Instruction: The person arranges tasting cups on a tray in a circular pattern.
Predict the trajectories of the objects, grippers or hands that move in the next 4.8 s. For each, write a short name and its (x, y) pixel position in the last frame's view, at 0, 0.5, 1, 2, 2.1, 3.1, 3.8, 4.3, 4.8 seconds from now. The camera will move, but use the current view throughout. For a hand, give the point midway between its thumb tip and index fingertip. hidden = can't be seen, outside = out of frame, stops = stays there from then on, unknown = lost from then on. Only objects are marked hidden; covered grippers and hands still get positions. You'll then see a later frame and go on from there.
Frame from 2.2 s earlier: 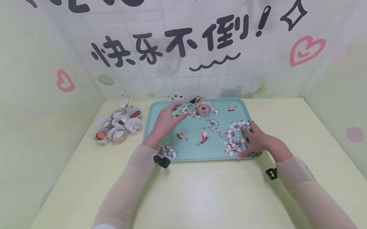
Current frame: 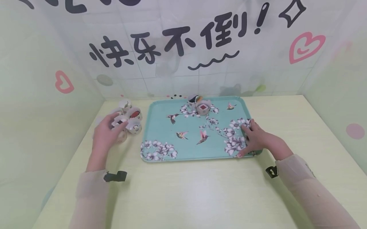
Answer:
tasting cup with orange salmon sushi: (101, 136) (101, 136) (101, 136) (101, 136) (101, 136) (96, 125) (138, 113) (173, 115) (192, 116)
left hand: (117, 117) (104, 125) (95, 132) (94, 134) (94, 134) (90, 123) (133, 111) (169, 114) (188, 114)

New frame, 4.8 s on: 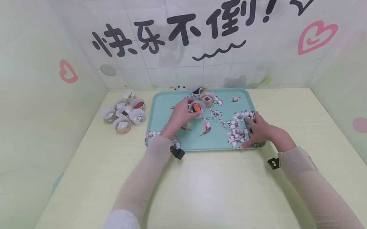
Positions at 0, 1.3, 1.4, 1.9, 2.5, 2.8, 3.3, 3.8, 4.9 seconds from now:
tasting cup with orange salmon sushi: (196, 108) (210, 107) (211, 107) stops
left hand: (192, 106) (205, 106) (206, 106) (206, 105) (197, 104) (189, 105) (164, 106) (133, 108) (115, 121)

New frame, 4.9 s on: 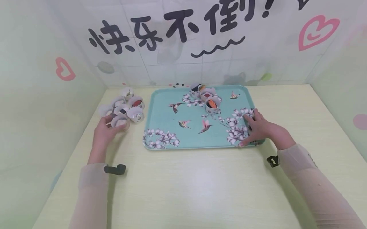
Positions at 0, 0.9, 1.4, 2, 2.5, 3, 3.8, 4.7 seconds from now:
tasting cup with white square sushi: (120, 123) (119, 124) (118, 125) (118, 120) (133, 118) (153, 118) (180, 118) (200, 117)
left hand: (113, 119) (114, 121) (113, 121) (113, 117) (128, 116) (149, 117) (175, 116) (196, 116)

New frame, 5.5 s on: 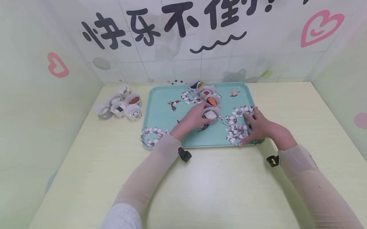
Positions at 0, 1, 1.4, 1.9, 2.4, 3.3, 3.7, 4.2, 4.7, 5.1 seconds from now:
left hand: (207, 113) (208, 109) (205, 109) (191, 108) (168, 107) (134, 110) (126, 111) (122, 113) (123, 113) (125, 112)

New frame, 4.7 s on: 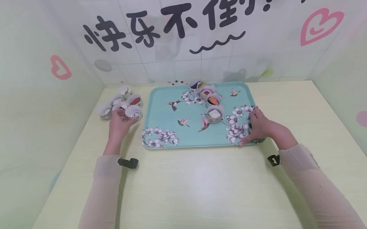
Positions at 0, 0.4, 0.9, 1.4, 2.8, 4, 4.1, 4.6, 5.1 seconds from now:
tasting cup with round patterned sushi: (134, 113) (134, 113) (135, 112) (137, 111) (168, 115) (197, 120) (199, 121) (204, 122) (207, 123)
left hand: (125, 113) (126, 113) (127, 111) (129, 109) (161, 113) (190, 119) (192, 119) (198, 121) (201, 121)

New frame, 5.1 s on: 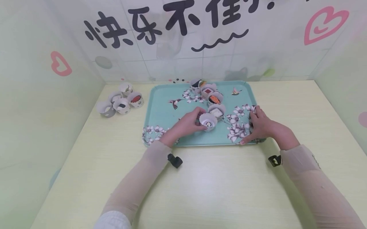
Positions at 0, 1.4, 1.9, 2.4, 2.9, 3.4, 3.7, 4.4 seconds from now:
left hand: (202, 120) (199, 120) (189, 116) (178, 112) (166, 111) (151, 107) (139, 105) (110, 100)

